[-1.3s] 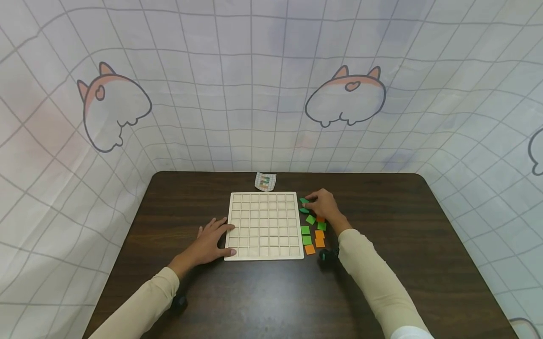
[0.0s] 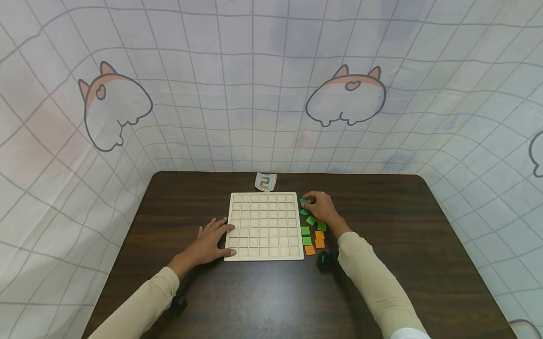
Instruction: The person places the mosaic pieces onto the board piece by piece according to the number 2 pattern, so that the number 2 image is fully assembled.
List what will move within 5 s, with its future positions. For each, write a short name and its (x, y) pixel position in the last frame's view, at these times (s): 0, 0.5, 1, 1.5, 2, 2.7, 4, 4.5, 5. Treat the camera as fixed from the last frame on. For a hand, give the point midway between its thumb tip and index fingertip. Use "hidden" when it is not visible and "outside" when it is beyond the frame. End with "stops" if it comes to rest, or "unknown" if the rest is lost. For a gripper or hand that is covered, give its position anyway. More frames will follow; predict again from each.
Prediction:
dark green quarter-circle tile: (304, 201) (306, 201) (300, 203) (289, 204) (281, 205) (275, 204) (272, 205) stops
right hand: (301, 201) (301, 198) (296, 201) (287, 203) (280, 204) (273, 203) stops

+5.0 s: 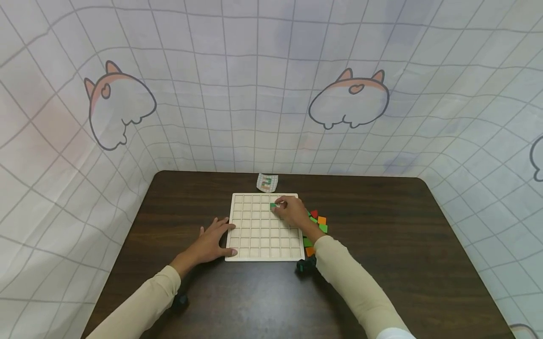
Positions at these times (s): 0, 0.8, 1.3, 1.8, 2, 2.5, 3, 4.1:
right hand: (273, 204) (294, 199) (303, 202) (310, 208) (311, 213) (317, 224) (323, 227) (323, 225)

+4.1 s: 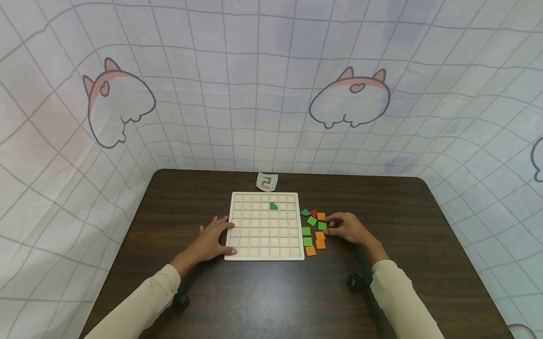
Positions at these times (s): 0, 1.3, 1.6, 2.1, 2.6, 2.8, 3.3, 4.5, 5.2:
light green square tile: (322, 226) (324, 226) (326, 222) (322, 219) (312, 214) (306, 212) (293, 209) (271, 206) (264, 204)
right hand: (322, 225) (321, 225) (323, 222) (318, 218) (310, 213) (305, 211) (292, 206) (271, 204) (264, 203)

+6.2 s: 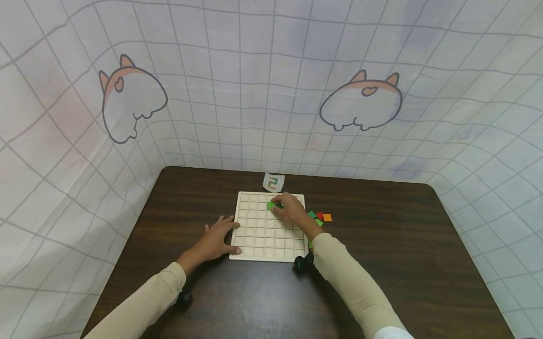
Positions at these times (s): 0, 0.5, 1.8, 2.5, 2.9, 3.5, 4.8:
right hand: (270, 203) (269, 204) (297, 207) (324, 215) stops

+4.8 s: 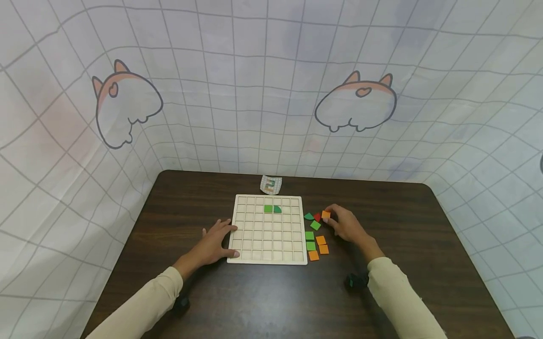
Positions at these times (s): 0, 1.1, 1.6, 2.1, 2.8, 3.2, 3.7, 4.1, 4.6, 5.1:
orange square tile: (326, 215) (314, 214) (301, 213) (291, 213) (281, 211) (273, 210) (264, 208) (261, 207) stops
right hand: (322, 214) (309, 213) (299, 212) (289, 212) (279, 210) (271, 209) (262, 207) stops

